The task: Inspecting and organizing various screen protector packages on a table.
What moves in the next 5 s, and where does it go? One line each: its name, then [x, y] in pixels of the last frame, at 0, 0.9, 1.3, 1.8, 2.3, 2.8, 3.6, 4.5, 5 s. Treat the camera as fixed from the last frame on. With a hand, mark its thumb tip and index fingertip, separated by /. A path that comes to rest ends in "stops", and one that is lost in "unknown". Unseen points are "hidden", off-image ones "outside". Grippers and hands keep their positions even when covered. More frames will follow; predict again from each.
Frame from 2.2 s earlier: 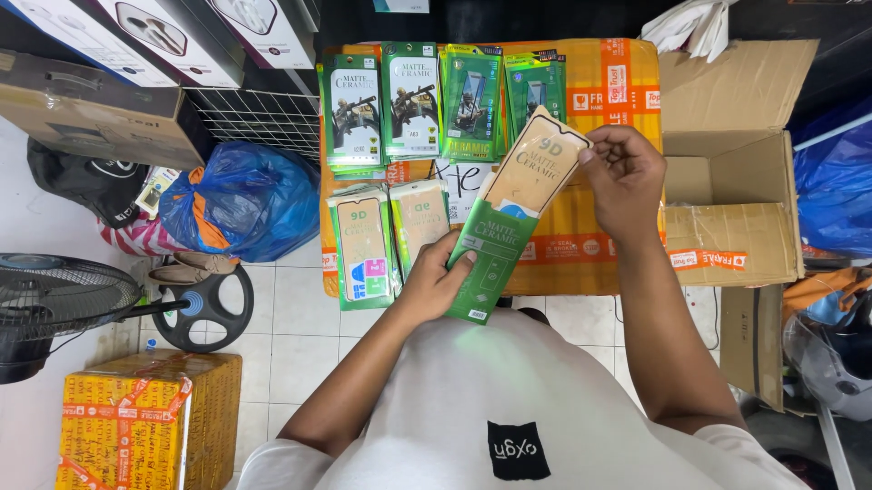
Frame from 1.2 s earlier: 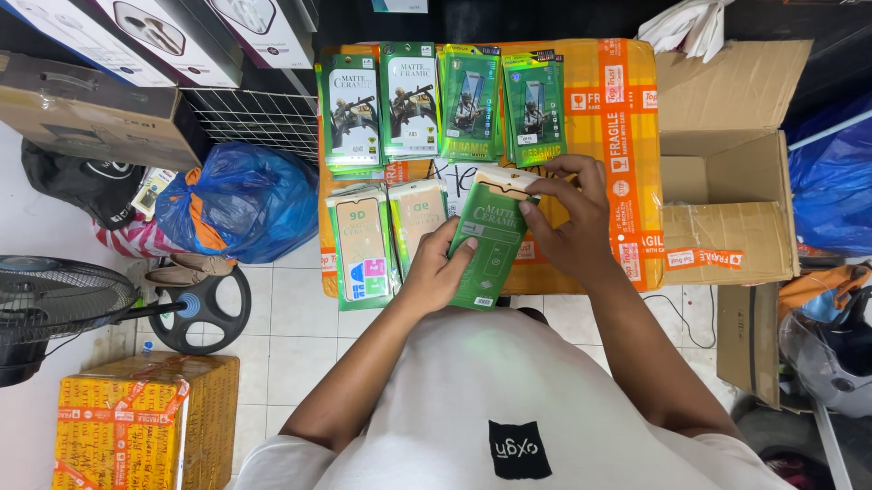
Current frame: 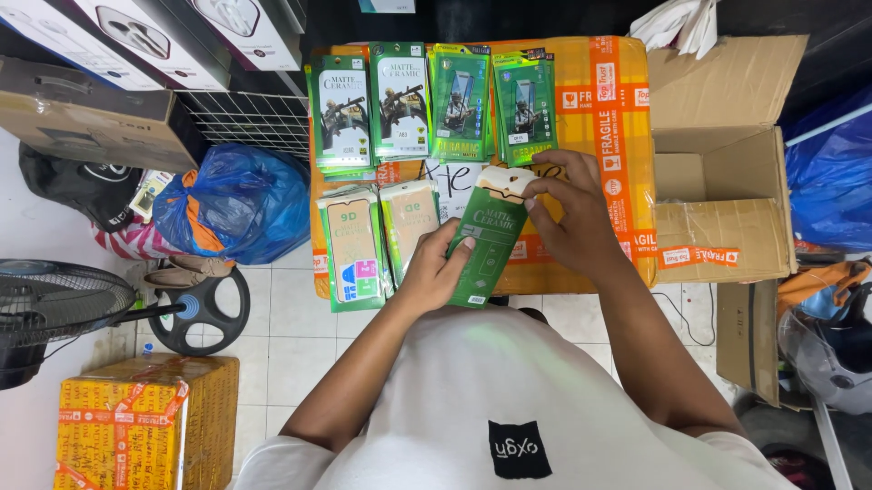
green and white Matte Ceramic sleeve: [488, 241] [493, 249] [497, 250] [499, 253] [498, 252] [501, 254] [469, 233] [538, 113] [525, 94]
left hand: [470, 239]/[475, 237] [478, 242]/[483, 240] [484, 249]/[493, 242] [499, 273]/[496, 255] [496, 264]/[498, 246] [497, 267]/[495, 254] [482, 258]/[467, 208] [460, 259]/[440, 227] [437, 294]/[436, 247]
right hand: [529, 203]/[527, 196] [517, 214]/[518, 198] [519, 214]/[528, 201] [527, 217]/[537, 204] [529, 225]/[541, 211] [529, 223]/[533, 209] [478, 269]/[477, 255] [560, 152]/[559, 146] [555, 139]/[563, 134]

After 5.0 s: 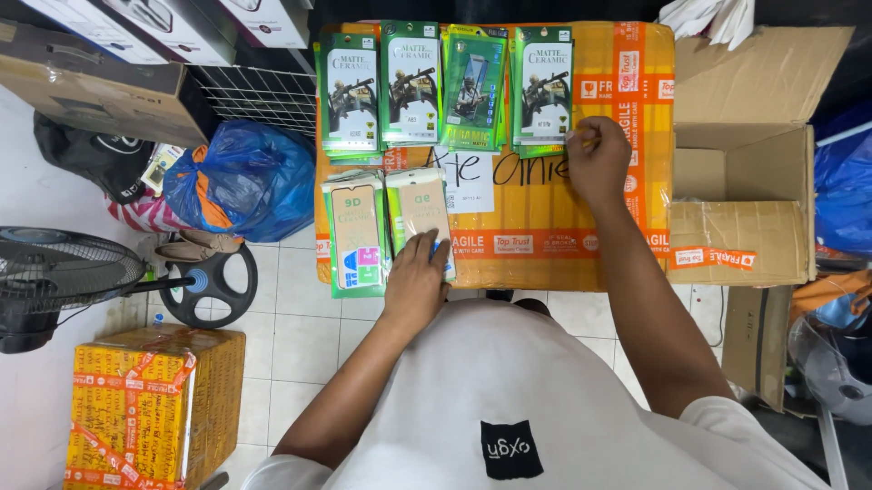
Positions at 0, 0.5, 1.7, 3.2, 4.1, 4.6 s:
shiny green Ceramic sleeve: [398, 222] [398, 222] [422, 224] [500, 251] [499, 249] [490, 242]
tan screen protector with blue sticker: [425, 222] [431, 229] [472, 235] [595, 131] [574, 167] [524, 192]
left hand: [443, 287]/[444, 240] [461, 278]/[455, 244] [460, 282]/[459, 264] [491, 257]/[490, 248] [490, 246]/[488, 242] [479, 234]/[479, 236]
right hand: [572, 132]/[581, 127] [485, 215]/[486, 213] [492, 226]/[486, 222] [584, 153]/[590, 151] [605, 139]/[638, 99] [545, 179]/[546, 171]

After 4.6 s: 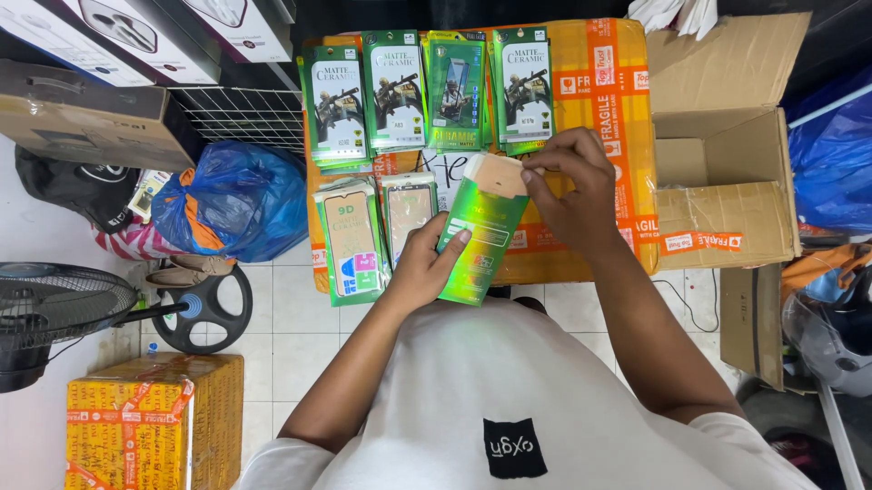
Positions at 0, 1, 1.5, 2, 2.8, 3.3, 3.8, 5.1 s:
shiny green Ceramic sleeve: [478, 238] [416, 223] [412, 225] [448, 221] [483, 231] [499, 217] [491, 217] [528, 77]
left hand: [467, 232]/[468, 233] [431, 222]/[435, 216] [430, 222]/[435, 217] [454, 221]/[453, 216] [486, 242]/[479, 233] [491, 221]/[489, 203] [466, 202]/[484, 193] [447, 245]/[425, 208]
right hand: [528, 173]/[528, 165] [475, 201]/[474, 185] [481, 191]/[480, 178] [493, 193]/[496, 175] [519, 213]/[537, 192] [551, 181]/[548, 172] [494, 258]/[491, 238] [547, 107]/[560, 96]

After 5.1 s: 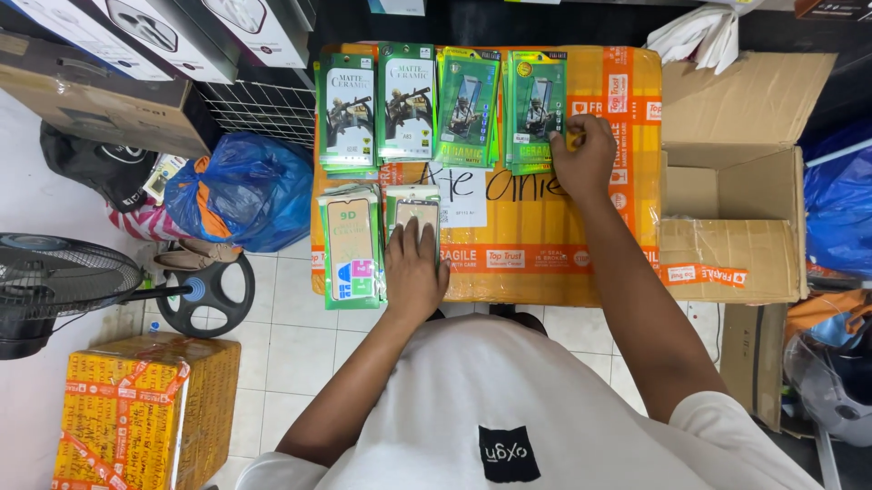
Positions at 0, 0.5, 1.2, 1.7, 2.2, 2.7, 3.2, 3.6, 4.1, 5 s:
green Ceramic sleeve with yellow edges: hidden [393, 212] [430, 217] [448, 237] [462, 265] [474, 264] [482, 260] stops
black-edged 9D screen protector: [417, 229] [415, 237] [450, 245] [480, 236] [504, 213] [542, 163] [536, 181] [519, 189] [503, 203] hidden
left hand: [445, 263]/[426, 226] [434, 265]/[421, 223] [443, 257]/[415, 217] [445, 236]/[456, 230] [455, 244]/[463, 239] [464, 262]/[472, 252] stops
right hand: [554, 136]/[568, 127] [470, 225]/[474, 219] [470, 228]/[464, 225] [507, 219]/[502, 213] [532, 198]/[538, 201] [581, 155]/[585, 157] [560, 179]/[560, 176] [560, 172]/[569, 153] [528, 204]/[529, 193] [507, 233]/[513, 222]

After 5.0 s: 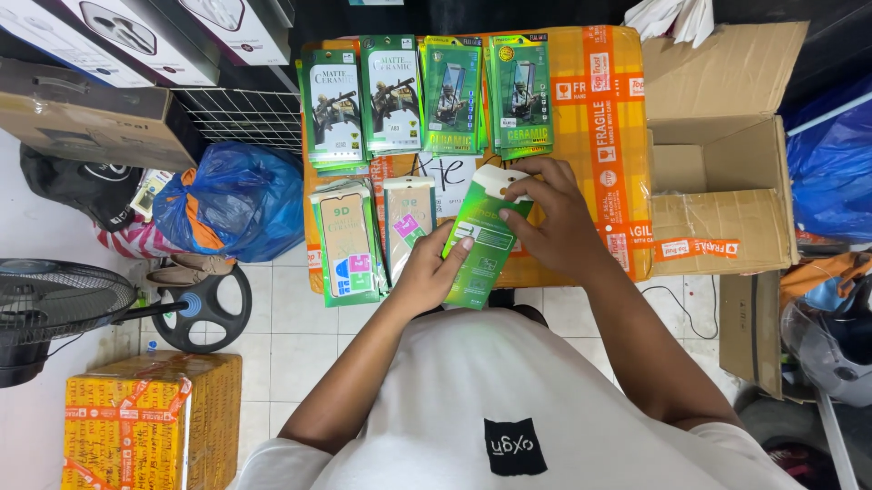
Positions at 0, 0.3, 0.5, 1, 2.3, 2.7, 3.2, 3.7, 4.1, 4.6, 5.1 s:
green Ceramic sleeve with yellow edges: [485, 241] [487, 241] [485, 244] [492, 243] [461, 224] [543, 121] [526, 92] stops
tan screen protector with pink sticker: [409, 226] [409, 226] [409, 226] [409, 226] [409, 226] [409, 226] [402, 215] [421, 216] [470, 217] [491, 208] [552, 151]
dark teal Ceramic Matte sleeve: hidden hidden hidden hidden hidden hidden [410, 185] [449, 223] [474, 231] [480, 223] [479, 223]
left hand: [471, 239]/[477, 231] [473, 238]/[479, 230] [473, 238]/[480, 228] [483, 254]/[489, 243] [452, 241]/[477, 219] [451, 259]/[430, 215] [445, 258]/[427, 216] [456, 265]/[439, 222] [480, 270]/[471, 215] [476, 269]/[443, 199] [465, 272]/[442, 205]
right hand: [507, 212]/[513, 200] [535, 182]/[543, 174] [518, 198]/[517, 188] [517, 212]/[522, 199] [481, 250]/[477, 237] [557, 159]/[565, 138] [551, 123]/[561, 104] [500, 193]/[504, 186] [483, 221]/[496, 194] [497, 208]/[506, 189] [577, 149]/[600, 134]

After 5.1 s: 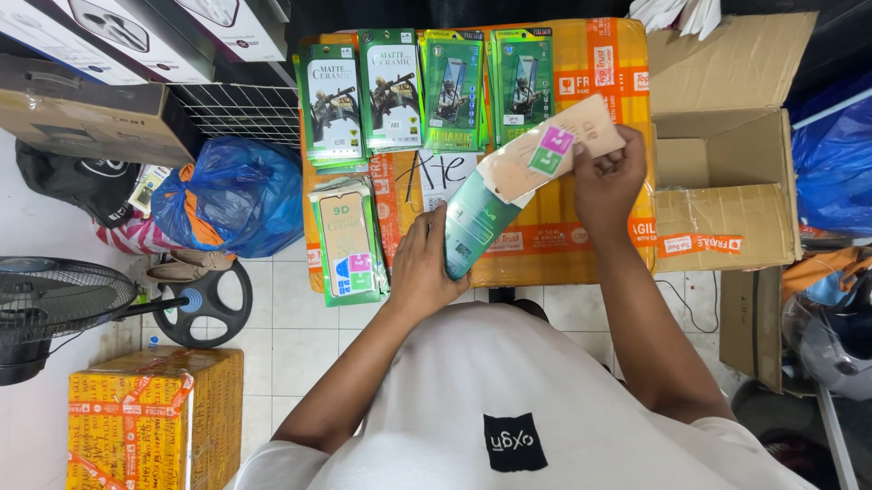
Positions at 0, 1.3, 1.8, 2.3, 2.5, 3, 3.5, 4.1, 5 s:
tan screen protector with pink sticker: [550, 148] [516, 172] [519, 176] hidden hidden hidden hidden hidden hidden
dark teal Ceramic Matte sleeve: [478, 220] [486, 212] [489, 214] [487, 211] [491, 213] [489, 217] [495, 226] [455, 212] [525, 101]
left hand: [464, 269]/[440, 202] [473, 265]/[449, 195] [473, 265]/[453, 199] [471, 260]/[448, 194] [472, 264]/[451, 198] [473, 266]/[456, 200] [470, 276]/[466, 208] [446, 256]/[462, 227] [376, 229]/[340, 198]
right hand: [577, 146]/[600, 130] [531, 185]/[540, 172] [530, 190]/[535, 170] [524, 193]/[528, 181] [541, 176]/[542, 168] [517, 196]/[518, 181] [524, 207]/[526, 188] [490, 233]/[492, 226] [546, 139]/[556, 118]

